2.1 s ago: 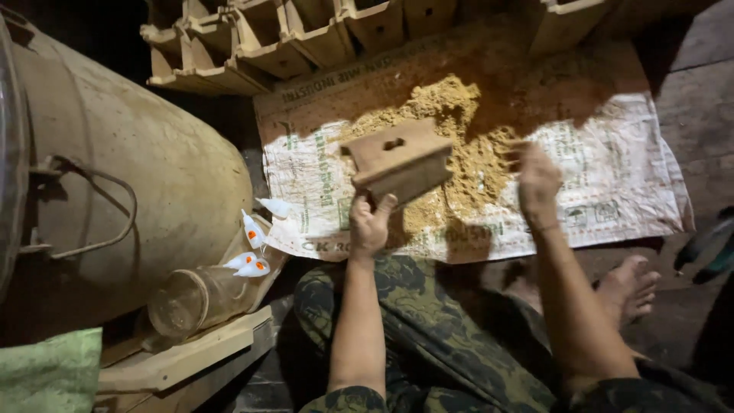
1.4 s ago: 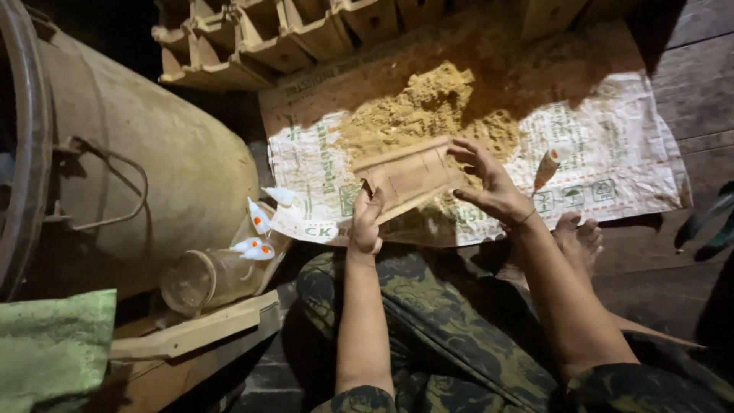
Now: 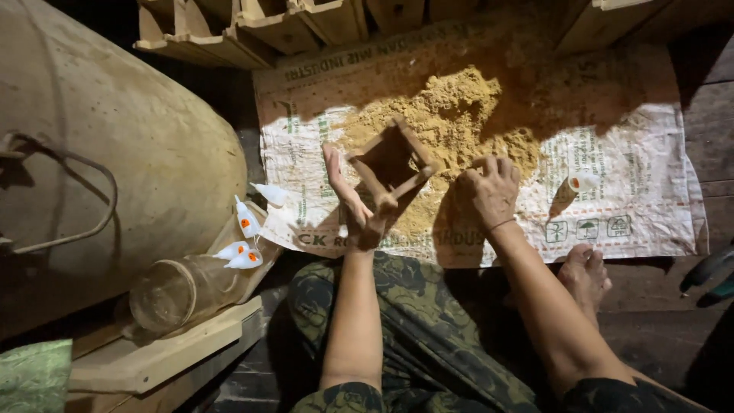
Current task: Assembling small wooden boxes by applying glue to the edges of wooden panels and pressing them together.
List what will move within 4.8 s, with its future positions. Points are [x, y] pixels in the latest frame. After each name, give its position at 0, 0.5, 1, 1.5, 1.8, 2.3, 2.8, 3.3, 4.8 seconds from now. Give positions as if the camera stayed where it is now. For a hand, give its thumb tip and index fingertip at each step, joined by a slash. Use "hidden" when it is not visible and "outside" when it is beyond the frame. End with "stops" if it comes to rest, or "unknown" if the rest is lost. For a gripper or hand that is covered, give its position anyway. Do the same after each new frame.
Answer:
small open wooden box: [390, 166] [408, 185] [423, 204] [418, 201] [421, 201] [419, 203] [420, 201] [417, 200] [417, 180]
left hand: [398, 212]/[338, 151] [424, 236]/[351, 162] [427, 244]/[403, 158] [419, 240]/[391, 160] [420, 240]/[392, 162] [423, 243]/[392, 162] [420, 241]/[387, 161] [421, 238]/[385, 158] [425, 215]/[380, 143]
right hand: [473, 179]/[470, 178] [466, 171]/[464, 166] [471, 169]/[469, 163] [464, 174]/[465, 171] [463, 174]/[459, 170] [476, 187]/[467, 180] [471, 192]/[454, 172] [475, 189]/[450, 172] [466, 148]/[466, 150]

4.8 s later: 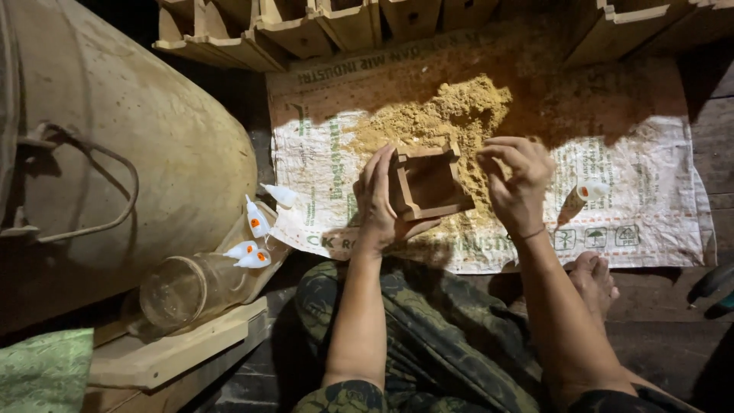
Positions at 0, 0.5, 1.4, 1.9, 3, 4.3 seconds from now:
small open wooden box: [429, 184] [428, 190] [428, 193] [431, 194] [429, 196] [410, 170]
left hand: [436, 218]/[394, 146] [439, 224]/[405, 151] [439, 228]/[402, 152] [437, 232]/[399, 158] [432, 235]/[396, 158] [425, 205]/[369, 143]
right hand: [479, 153]/[478, 155] [425, 161]/[427, 160] [416, 157]/[417, 149] [410, 149]/[410, 141] [404, 157]/[408, 137] [452, 190]/[454, 188]

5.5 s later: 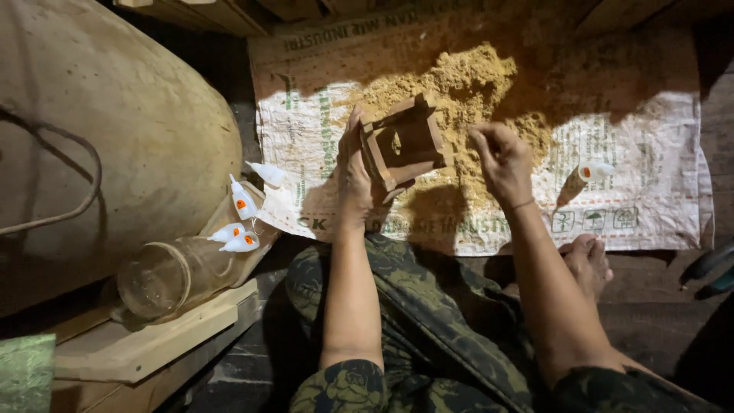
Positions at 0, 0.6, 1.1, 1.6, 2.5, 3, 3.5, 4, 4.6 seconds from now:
small open wooden box: [404, 143] [413, 143] [428, 146] [425, 147] [423, 146] [411, 142] [406, 146] stops
left hand: [415, 182]/[357, 107] [424, 168]/[370, 112] [430, 173]/[383, 117] [435, 181]/[382, 117] [423, 167]/[379, 116] [411, 163]/[364, 114] [417, 191]/[361, 114] [418, 193]/[366, 116] [421, 190]/[367, 114]
right hand: [469, 138]/[469, 134] [491, 151]/[486, 159] [416, 187]/[414, 187] [430, 189]/[417, 187] [438, 190]/[406, 188] [483, 162]/[477, 161] [484, 170]/[485, 172] [454, 173]/[454, 168] [454, 163]/[454, 150]

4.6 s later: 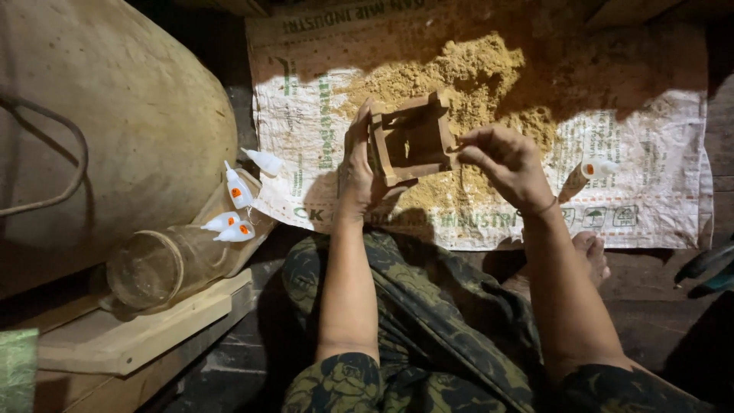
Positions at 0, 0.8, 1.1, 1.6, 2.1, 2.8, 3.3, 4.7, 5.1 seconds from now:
small open wooden box: [412, 140] [407, 138] [405, 136] [400, 133] [400, 130] [397, 130] [398, 128] [413, 139] [416, 141]
small white glue bottle: [596, 169] [596, 169] [600, 169] [531, 145] [485, 164] [471, 164] [468, 165] [494, 137] [478, 122]
left hand: [423, 183]/[370, 102] [409, 165]/[361, 109] [412, 171]/[358, 101] [418, 172]/[353, 101] [415, 172]/[350, 101] [415, 173]/[348, 101] [415, 172]/[350, 100] [420, 173]/[368, 104] [426, 180]/[374, 105]
right hand: [459, 156]/[459, 143] [618, 163]/[647, 142] [589, 172]/[622, 158] [517, 150]/[539, 132] [488, 168]/[493, 151] [475, 165]/[476, 154] [472, 164]/[472, 156] [494, 139]/[501, 127] [478, 124]/[483, 114]

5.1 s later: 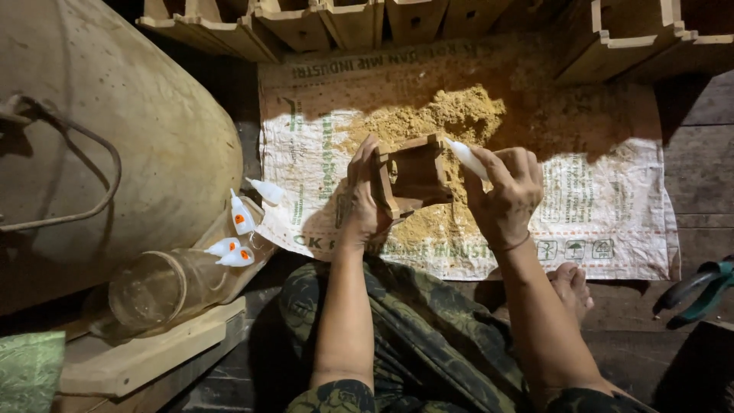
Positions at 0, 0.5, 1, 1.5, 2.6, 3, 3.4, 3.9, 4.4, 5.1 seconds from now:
small white glue bottle: [468, 158] [464, 160] [466, 159] [474, 160] [423, 163] [420, 165] [424, 165] [449, 185] [429, 207] [428, 204]
left hand: [422, 209]/[376, 142] [418, 200]/[375, 143] [411, 193]/[377, 140] [409, 191]/[383, 143] [424, 209]/[387, 143] [410, 197]/[385, 147] [424, 212]/[386, 144] [413, 184]/[370, 141] [401, 177]/[369, 141] [413, 186]/[369, 141]
right hand: [468, 160]/[472, 152] [466, 163]/[468, 152] [467, 159]/[468, 153] [474, 160]/[479, 152] [427, 170]/[428, 158] [424, 169]/[423, 160] [432, 167]/[429, 162] [451, 188]/[454, 175] [430, 209]/[433, 197] [439, 201]/[441, 198]

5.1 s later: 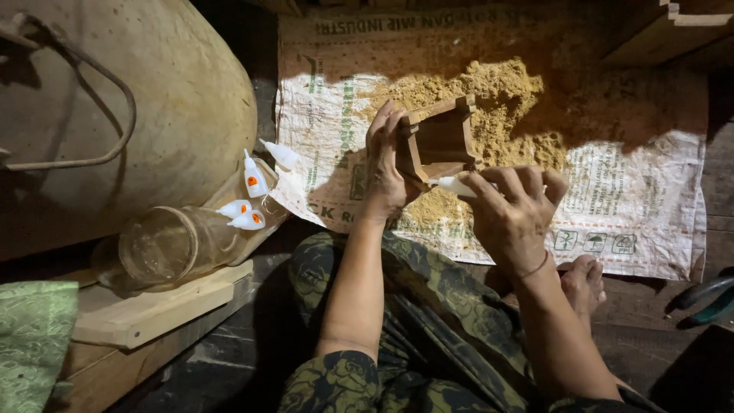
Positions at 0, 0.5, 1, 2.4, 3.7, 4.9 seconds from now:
small open wooden box: [439, 142] [438, 144] [401, 126] [464, 153] outside [385, 33]
small white glue bottle: [456, 186] [460, 186] [621, 183] [611, 188] stops
left hand: [439, 165]/[398, 113] [445, 170]/[396, 110] [424, 162]/[365, 114] [361, 139]/[346, 126] [352, 127]/[359, 114] [387, 149]/[387, 132]
right hand: [468, 184]/[472, 180] [476, 182]/[474, 177] [611, 183]/[633, 181] [466, 185]/[470, 178] [375, 111]/[369, 92] [389, 72]/[391, 68]

